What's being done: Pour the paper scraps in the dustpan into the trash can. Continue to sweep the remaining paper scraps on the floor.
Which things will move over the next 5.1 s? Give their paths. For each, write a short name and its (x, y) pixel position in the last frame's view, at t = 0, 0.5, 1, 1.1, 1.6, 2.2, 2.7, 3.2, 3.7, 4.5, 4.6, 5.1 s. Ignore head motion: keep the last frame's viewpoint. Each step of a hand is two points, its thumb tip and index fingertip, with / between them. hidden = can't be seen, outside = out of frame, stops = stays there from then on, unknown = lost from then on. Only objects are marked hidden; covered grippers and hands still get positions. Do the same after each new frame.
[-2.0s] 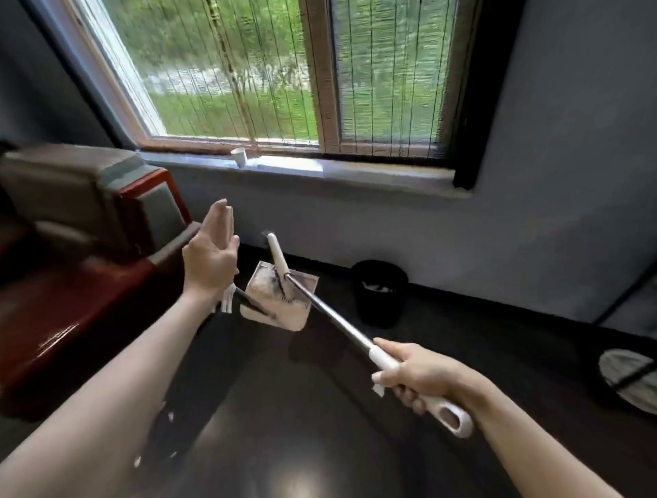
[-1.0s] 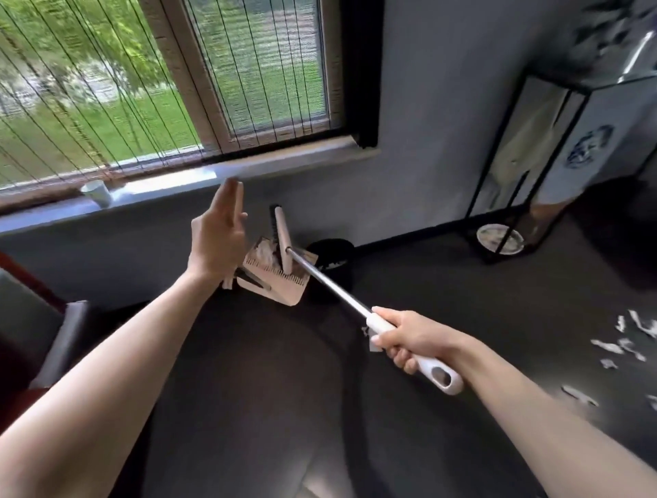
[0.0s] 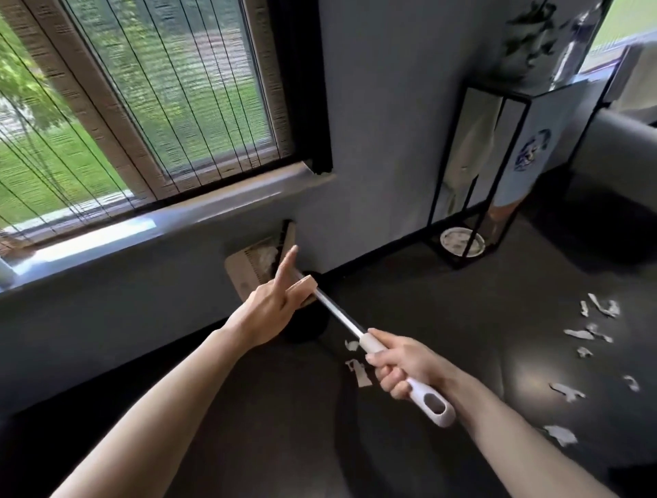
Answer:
white broom with metal shaft: (339, 312) (364, 312) (398, 320) (401, 321) (407, 330) (451, 339) (627, 331) outside outside outside outside outside
beige long-handled dustpan: (253, 269) (274, 283) (301, 286) (301, 284) (314, 289) (380, 282) (611, 447) outside outside outside outside outside
heap of white paper scraps: (265, 259) (289, 290) (311, 299) (309, 298) (321, 300) (363, 307) (412, 315) hidden hidden hidden hidden hidden
left hand: (306, 281)/(300, 245) (339, 341)/(317, 305) (343, 375)/(337, 330) (338, 378)/(335, 331) (341, 408)/(338, 358) (413, 320)/(414, 261) (537, 295)/(533, 256) outside outside outside outside outside
right hand: (365, 359)/(363, 326) (402, 380)/(397, 342) (436, 399)/(429, 359) (436, 400)/(430, 361) (437, 404)/(428, 372) (483, 417)/(471, 376) outside/(647, 380) outside outside outside outside outside

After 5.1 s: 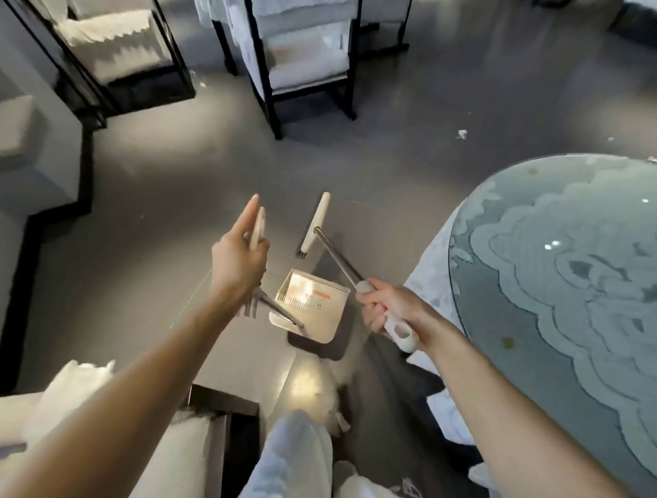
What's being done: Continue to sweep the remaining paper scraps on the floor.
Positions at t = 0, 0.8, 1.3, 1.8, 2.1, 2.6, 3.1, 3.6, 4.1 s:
white broom with metal shaft: (340, 259) (260, 72) (209, 8) outside outside outside outside outside outside
beige long-handled dustpan: (309, 306) (251, 87) (203, 27) (178, 1) outside outside outside outside outside
left hand: (258, 234)/(250, 191) (215, 53)/(209, 31) (172, 2)/outside outside outside outside outside stops
right hand: (355, 299)/(358, 289) (271, 84)/(279, 86) (221, 20)/(219, 15) outside outside outside outside outside outside

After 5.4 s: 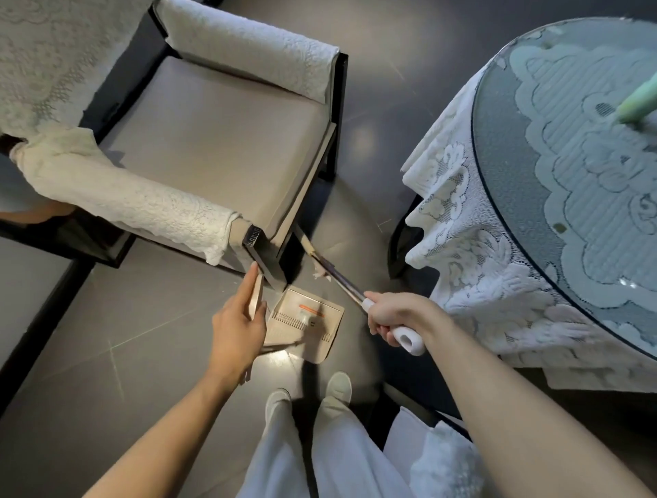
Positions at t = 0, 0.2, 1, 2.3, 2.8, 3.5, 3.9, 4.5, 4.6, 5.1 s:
white broom with metal shaft: (342, 280) (351, 314) (344, 254) (358, 267) (310, 346) outside outside (83, 394) (60, 424) outside
beige long-handled dustpan: (305, 324) (310, 331) (327, 303) (305, 336) (277, 371) outside outside outside outside outside
left hand: (263, 301)/(256, 258) (269, 296)/(262, 254) (274, 294)/(273, 250) (262, 314)/(253, 270) (244, 341)/(229, 295) (120, 475)/(96, 434) outside outside outside outside
right hand: (377, 320)/(363, 292) (397, 344)/(372, 318) (370, 282)/(357, 271) (401, 297)/(382, 272) (344, 390)/(327, 366) outside outside (99, 476)/(118, 428) outside/(91, 464) outside

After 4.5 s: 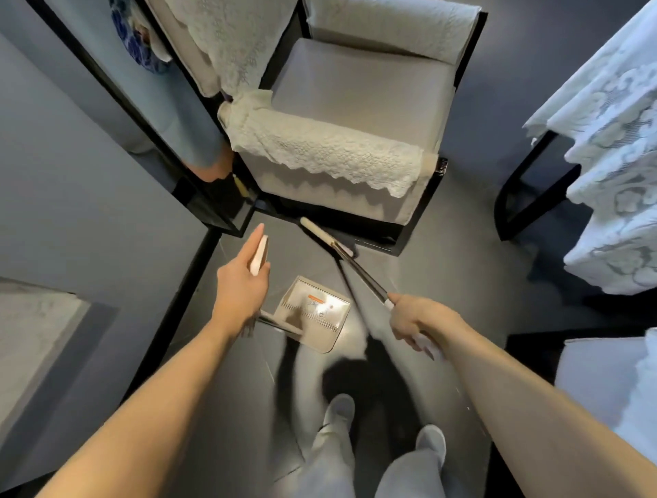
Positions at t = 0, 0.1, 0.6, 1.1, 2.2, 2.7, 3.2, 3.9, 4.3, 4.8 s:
white broom with metal shaft: (364, 275) (353, 297) (384, 384) outside hidden hidden hidden hidden hidden hidden
beige long-handled dustpan: (311, 314) (307, 312) (322, 374) outside hidden hidden hidden hidden hidden hidden
left hand: (264, 262)/(258, 219) (258, 259)/(251, 216) (282, 320)/(286, 278) (319, 482)/(342, 443) unknown
right hand: (405, 334)/(391, 307) (395, 353)/(379, 333) (430, 472)/(418, 427) outside unknown

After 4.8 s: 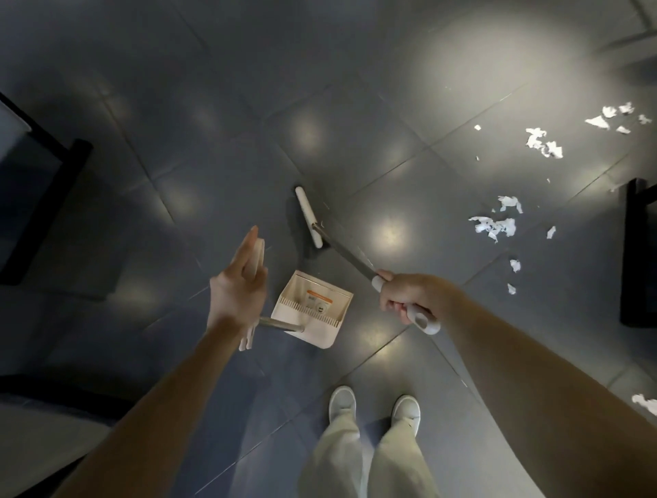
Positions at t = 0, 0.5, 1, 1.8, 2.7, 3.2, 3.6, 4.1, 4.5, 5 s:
white broom with metal shaft: (349, 256) (401, 306) (470, 278) (363, 207) (355, 205) (478, 254) (651, 421) outside outside outside
beige long-handled dustpan: (311, 309) (338, 312) (383, 294) (312, 213) (287, 202) (404, 228) (546, 335) (642, 395) outside outside
triangular white paper scrap: (523, 340) (523, 340) (523, 340) (523, 340) (523, 340) (523, 340) (523, 340) (582, 363) outside hidden
left hand: (257, 263)/(248, 228) (291, 263)/(290, 221) (318, 243)/(312, 201) (272, 159)/(265, 130) (258, 150)/(260, 111) (395, 169)/(424, 131) (546, 265)/(591, 235) outside outside outside
right hand: (389, 308)/(374, 277) (483, 372)/(448, 318) (512, 345)/(499, 316) (379, 252)/(376, 247) (415, 260)/(402, 240) (490, 331)/(489, 301) (615, 495)/(626, 468) outside outside outside

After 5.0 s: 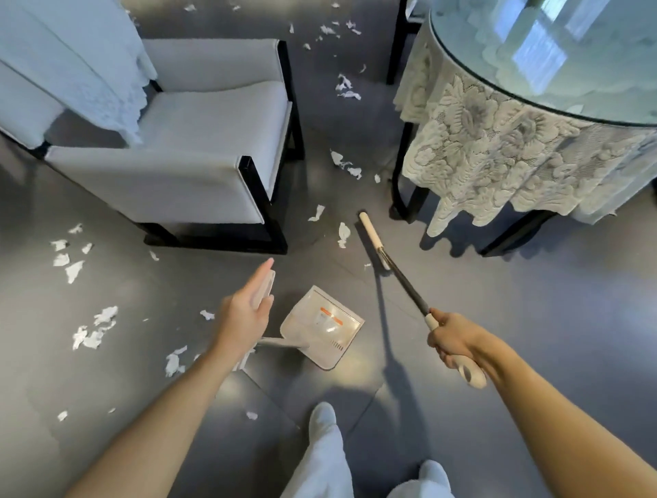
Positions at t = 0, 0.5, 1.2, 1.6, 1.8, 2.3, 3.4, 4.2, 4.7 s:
white broom with metal shaft: (406, 284) (298, 345) (268, 476) (274, 406) (240, 366) (79, 426) outside outside outside
beige long-handled dustpan: (321, 328) (246, 356) outside (155, 418) (135, 377) outside outside outside outside
cluster of torn white paper: (177, 362) (177, 362) (177, 362) (177, 362) (177, 362) (177, 362) (177, 362) outside outside
left hand: (266, 297)/(266, 260) (196, 313)/(199, 274) (49, 438)/(47, 391) (102, 334)/(110, 296) (82, 304)/(81, 272) outside outside outside outside
right hand: (436, 341)/(420, 320) (323, 400)/(318, 376) outside (264, 480)/(269, 458) (222, 420)/(230, 406) (57, 496)/(84, 459) outside outside outside

